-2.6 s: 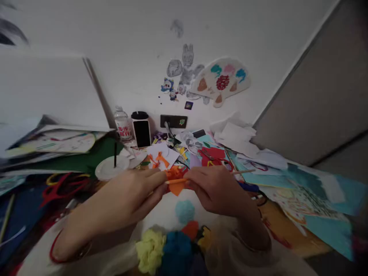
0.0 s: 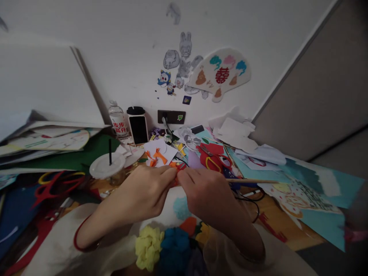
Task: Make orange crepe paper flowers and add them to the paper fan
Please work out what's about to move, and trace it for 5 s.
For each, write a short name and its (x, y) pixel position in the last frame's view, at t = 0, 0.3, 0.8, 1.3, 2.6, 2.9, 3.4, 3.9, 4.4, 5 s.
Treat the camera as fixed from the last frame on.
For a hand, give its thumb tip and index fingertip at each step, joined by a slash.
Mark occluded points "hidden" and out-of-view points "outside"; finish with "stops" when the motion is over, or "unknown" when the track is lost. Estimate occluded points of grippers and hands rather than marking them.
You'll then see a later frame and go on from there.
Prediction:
wooden stick: (228, 180) (225, 174) (198, 167) (201, 164) (209, 191) (209, 191) (209, 189) (209, 189) (209, 185) (196, 168)
orange crepe paper petal: (177, 178) (181, 178) (187, 164) (182, 161) hidden hidden hidden hidden hidden hidden
orange crepe paper petal: (189, 225) (189, 225) (189, 225) (189, 225) (189, 225) (189, 225) (192, 225) (190, 225) (190, 186) (180, 173)
left hand: (170, 183)/(170, 190) (179, 181)/(172, 189) (182, 170)/(181, 168) (181, 165)/(180, 172) (175, 202)/(176, 200) (190, 227)/(202, 218) (191, 229)/(199, 223) (192, 233)/(189, 228) (189, 194)/(190, 183) (182, 177)/(185, 171)
right hand: (189, 180)/(187, 189) (192, 181)/(190, 185) (189, 166)/(186, 167) (194, 165)/(191, 163) (211, 190)/(206, 194) (211, 190)/(208, 196) (211, 188)/(207, 192) (211, 188)/(206, 191) (211, 185)/(207, 190) (192, 168)/(180, 162)

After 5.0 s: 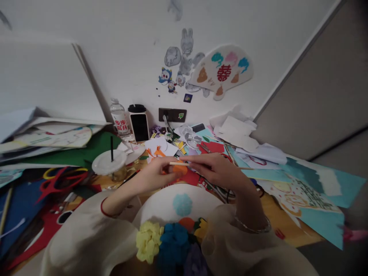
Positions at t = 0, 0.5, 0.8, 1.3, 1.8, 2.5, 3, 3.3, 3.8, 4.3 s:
wooden stick: (195, 165) (203, 156) (218, 178) (217, 173) (218, 173) (218, 172) (216, 171) (207, 172) (210, 166) (204, 167)
orange crepe paper petal: (179, 169) (174, 153) (175, 169) (182, 176) (183, 183) (180, 182) (175, 184) (175, 180) (175, 174) (178, 175)
left hand: (181, 174)/(185, 169) (173, 151)/(172, 154) (176, 166)/(176, 169) (174, 158)/(183, 177) (185, 174)/(185, 175) (180, 172)/(182, 175) (178, 174)/(175, 179) (180, 176)/(174, 179) (177, 167)/(177, 167) (178, 171)/(179, 171)
right hand: (191, 165)/(180, 159) (196, 159)/(188, 156) (195, 185)/(184, 176) (193, 177)/(190, 175) (190, 176)/(186, 175) (188, 174)/(189, 174) (186, 175)/(187, 174) (181, 175)/(182, 174) (187, 170)/(186, 168) (183, 169)/(180, 170)

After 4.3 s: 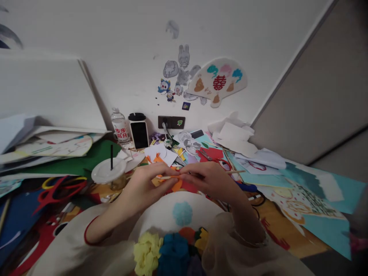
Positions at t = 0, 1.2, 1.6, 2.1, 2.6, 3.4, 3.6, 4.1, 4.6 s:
wooden stick: (202, 174) (203, 174) (210, 173) (222, 179) (231, 186) (223, 176) (226, 180) (201, 174) (199, 169)
orange crepe paper petal: (177, 182) (176, 180) (179, 181) (177, 183) (178, 187) (174, 179) (174, 180) (174, 175) (179, 170)
left hand: (177, 179)/(178, 179) (171, 178)/(165, 191) (172, 181)/(169, 191) (169, 185)/(167, 194) (174, 190)/(170, 200) (170, 182)/(166, 192) (170, 184)/(163, 194) (175, 179)/(169, 177) (178, 172)/(177, 176)
right hand: (182, 177)/(179, 177) (184, 177)/(181, 179) (186, 178)/(185, 182) (189, 183)/(189, 189) (186, 188)/(188, 194) (179, 181)/(181, 183) (178, 185)/(178, 184) (181, 176)/(178, 176) (189, 170)/(190, 179)

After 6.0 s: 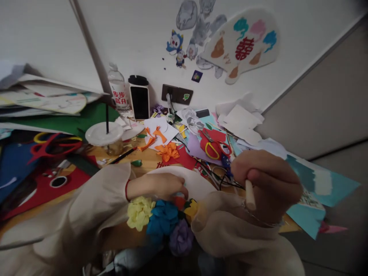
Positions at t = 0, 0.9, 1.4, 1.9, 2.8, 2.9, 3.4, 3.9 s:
wooden stick: (250, 192) (210, 164) (186, 163) (187, 167) (188, 169) (188, 168) (202, 156) (207, 153)
orange crepe paper petal: (179, 202) (179, 176) (173, 170) (172, 174) (171, 172) (172, 166) (176, 138) (179, 147)
left hand: (177, 201)/(187, 203) (179, 177)/(181, 174) (174, 169)/(176, 167) (174, 167)/(176, 166) (176, 168)/(175, 166) (175, 167)/(174, 165) (173, 131)/(171, 141) (177, 144)/(181, 150)
right hand: (250, 174)/(238, 185) (210, 165)/(213, 174) (178, 167)/(180, 168) (178, 171)/(180, 171) (177, 171)/(178, 173) (178, 168)/(181, 171) (188, 154)/(189, 157) (189, 151)/(187, 148)

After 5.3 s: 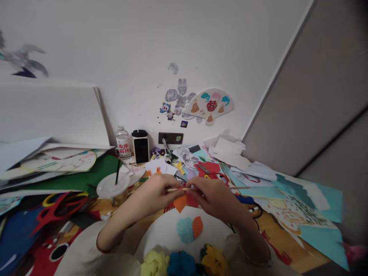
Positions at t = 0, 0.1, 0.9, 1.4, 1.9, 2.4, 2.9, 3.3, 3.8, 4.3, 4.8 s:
wooden stick: (207, 189) (207, 190) (211, 187) (208, 185) (208, 185) (210, 185) (209, 188) (210, 190) (213, 192) (219, 194) (220, 187)
orange crepe paper petal: (180, 202) (179, 203) (181, 200) (178, 190) (180, 191) (181, 191) (180, 192) (180, 195) (182, 191) (183, 192) (181, 190)
left hand: (187, 193)/(182, 199) (185, 192)/(177, 198) (187, 192)/(181, 196) (179, 185)/(181, 182) (180, 188)/(185, 187) (184, 189)/(183, 188) (179, 190)/(175, 198) (175, 195)/(164, 209) (176, 192)/(170, 203) (176, 193)/(173, 203) (179, 189)/(172, 199)
right hand: (189, 192)/(186, 190) (189, 192)/(186, 189) (185, 191)/(185, 188) (189, 186)/(192, 185) (186, 188)/(188, 186) (186, 189)/(186, 188) (188, 190)/(184, 190) (188, 194)/(186, 194) (196, 194)/(191, 197) (195, 194)/(192, 200) (186, 190)/(187, 195)

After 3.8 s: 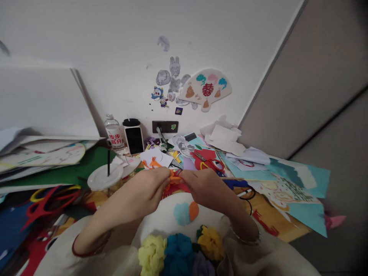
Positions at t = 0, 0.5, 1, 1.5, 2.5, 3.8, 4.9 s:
wooden stick: (207, 178) (214, 179) (214, 173) (190, 166) (181, 172) (193, 168) (200, 159)
orange crepe paper petal: (175, 179) (177, 180) (175, 178) (177, 166) (177, 166) hidden hidden
orange crepe paper petal: (194, 211) (194, 211) (194, 211) (194, 211) (194, 211) (193, 211) (189, 168)
left hand: (168, 180)/(163, 192) (169, 181)/(166, 191) (172, 176)/(166, 187) (179, 172)/(175, 178) (176, 164)/(175, 163) (198, 212)/(203, 204) (187, 167)/(180, 173)
right hand: (191, 180)/(185, 184) (189, 181)/(186, 187) (180, 177)/(181, 182) (180, 166)/(178, 166) (185, 170)/(186, 166) (197, 168)/(197, 168) (190, 168)/(192, 167)

